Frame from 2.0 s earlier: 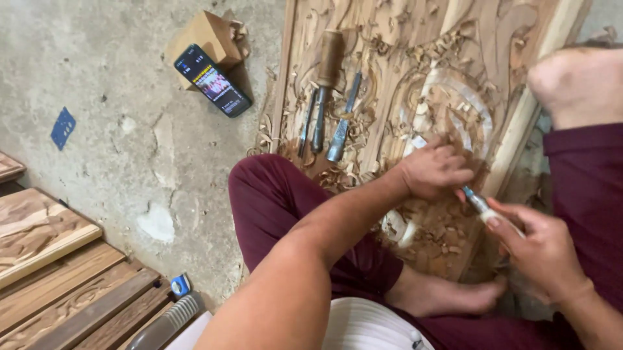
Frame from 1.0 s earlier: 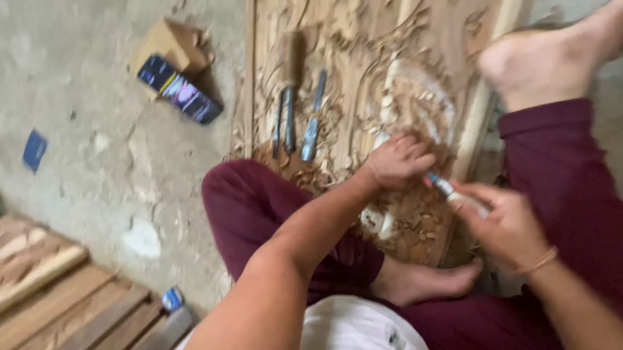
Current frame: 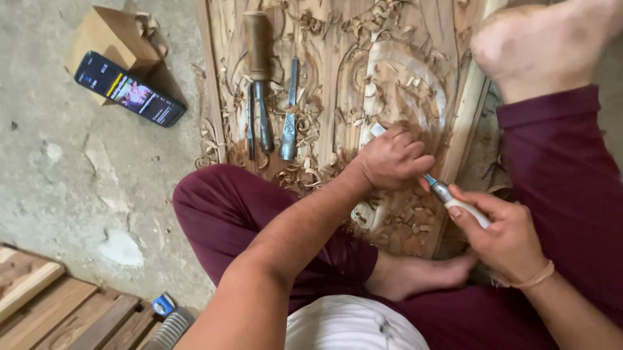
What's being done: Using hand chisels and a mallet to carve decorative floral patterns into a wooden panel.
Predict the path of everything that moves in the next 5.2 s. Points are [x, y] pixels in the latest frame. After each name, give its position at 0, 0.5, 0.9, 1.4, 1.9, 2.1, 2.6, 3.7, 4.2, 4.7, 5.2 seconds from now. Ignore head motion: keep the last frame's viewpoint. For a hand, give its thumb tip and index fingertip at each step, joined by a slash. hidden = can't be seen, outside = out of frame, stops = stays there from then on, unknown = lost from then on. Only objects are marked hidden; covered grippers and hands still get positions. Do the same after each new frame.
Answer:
white-handled chisel: [431, 181] [432, 188] [431, 183] [445, 269] [431, 280] [422, 288] [410, 298] [435, 294] [406, 280] stops
left hand: [434, 187]/[417, 162] [427, 188]/[420, 171] [425, 180]/[422, 165] [437, 269]/[438, 253] [430, 269]/[437, 263] [431, 278]/[441, 270] [422, 290]/[423, 277] [369, 235]/[389, 204] [399, 285]/[409, 266] [392, 308]/[412, 279] [389, 303]/[413, 279]
right hand: [458, 207]/[456, 185] [454, 213]/[454, 195] [451, 207]/[452, 188] [447, 312]/[457, 286] [421, 322]/[439, 281] [407, 343]/[433, 284] [391, 344]/[417, 296] [409, 336]/[438, 301] [404, 319]/[413, 287] [406, 315]/[415, 286] [401, 310]/[410, 281]

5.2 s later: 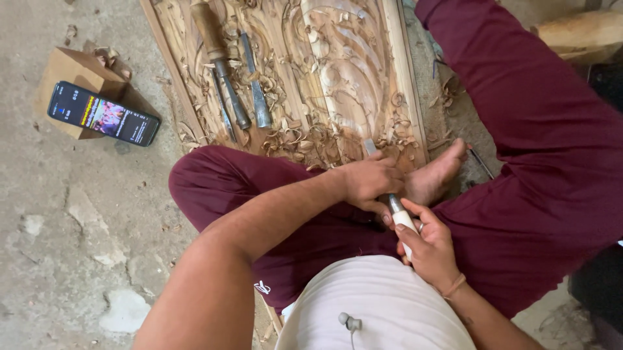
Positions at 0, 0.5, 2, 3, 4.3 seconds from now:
white-handled chisel: [392, 199] [391, 185] [391, 171] [385, 179] [384, 165]
left hand: [384, 225]/[401, 197] [386, 196]/[390, 176] [384, 173]/[378, 152] [371, 184]/[379, 164] [382, 167]/[388, 145]
right hand: [397, 227]/[400, 202] [404, 212]/[403, 187] [410, 197]/[405, 175] [398, 206]/[402, 188] [459, 200]/[469, 181]

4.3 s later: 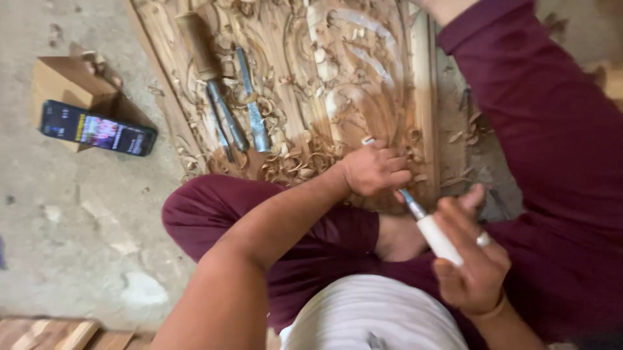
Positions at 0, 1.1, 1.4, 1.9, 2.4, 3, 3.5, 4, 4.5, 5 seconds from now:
white-handled chisel: [408, 198] [420, 198] [424, 191] [419, 187] [415, 182] [420, 189] [422, 193] [417, 183] [400, 180] [408, 186]
left hand: [406, 208]/[415, 185] [411, 191]/[408, 167] [416, 193]/[411, 169] [411, 189]/[412, 159] [410, 188]/[409, 161] [414, 188]/[408, 167] [416, 194]/[412, 172] [416, 191]/[412, 170] [407, 182]/[399, 158] [405, 193]/[395, 169]
right hand: [481, 242]/[495, 223] [473, 223]/[474, 202] [466, 215]/[464, 196] [577, 238]/[573, 223] [609, 283]/[595, 250] [432, 217]/[435, 190] [583, 254]/[573, 229] [455, 230]/[462, 198] [438, 208]/[443, 179] [433, 232]/[433, 201]

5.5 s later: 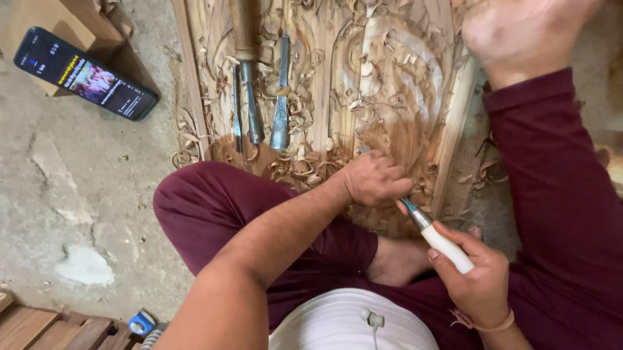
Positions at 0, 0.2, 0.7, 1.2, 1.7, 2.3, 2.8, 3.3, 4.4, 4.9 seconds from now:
white-handled chisel: [412, 207] [406, 199] [422, 222] [425, 244] [420, 237] [420, 226] [441, 242] [431, 199] [367, 230] [366, 229]
left hand: [406, 209]/[397, 183] [402, 206]/[394, 181] [415, 227]/[410, 203] [419, 229]/[426, 219] [431, 225]/[423, 212] [429, 206]/[415, 199] [411, 196]/[413, 175] [373, 204]/[370, 173] [385, 211]/[366, 174] [385, 210]/[368, 173]
right hand: [431, 249]/[437, 223] [460, 263]/[469, 228] [439, 270]/[442, 243] [429, 287]/[438, 261] [428, 276]/[435, 256] [430, 263]/[435, 241] [447, 273]/[449, 251] [431, 238]/[437, 206] [357, 266]/[367, 233] [347, 265]/[367, 230]

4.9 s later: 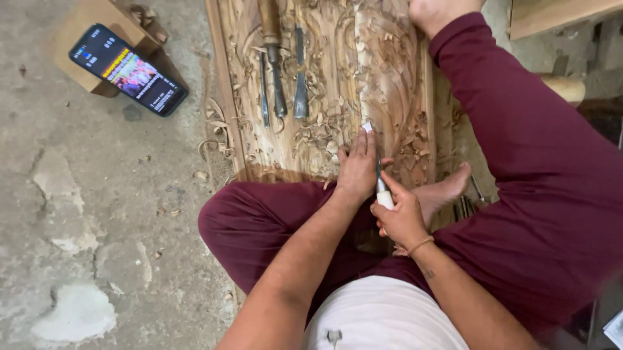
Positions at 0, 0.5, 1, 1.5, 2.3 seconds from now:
white-handled chisel: [379, 175] [377, 157] [390, 151] [445, 177] [372, 209]
left hand: [390, 159]/[368, 130] [384, 146]/[363, 121] [389, 141]/[374, 114] [416, 250]/[409, 221] [327, 317]/[321, 283]
right hand: [371, 206]/[381, 170] [375, 184]/[380, 153] [397, 167]/[390, 144] [454, 202]/[439, 167] [375, 240]/[373, 195]

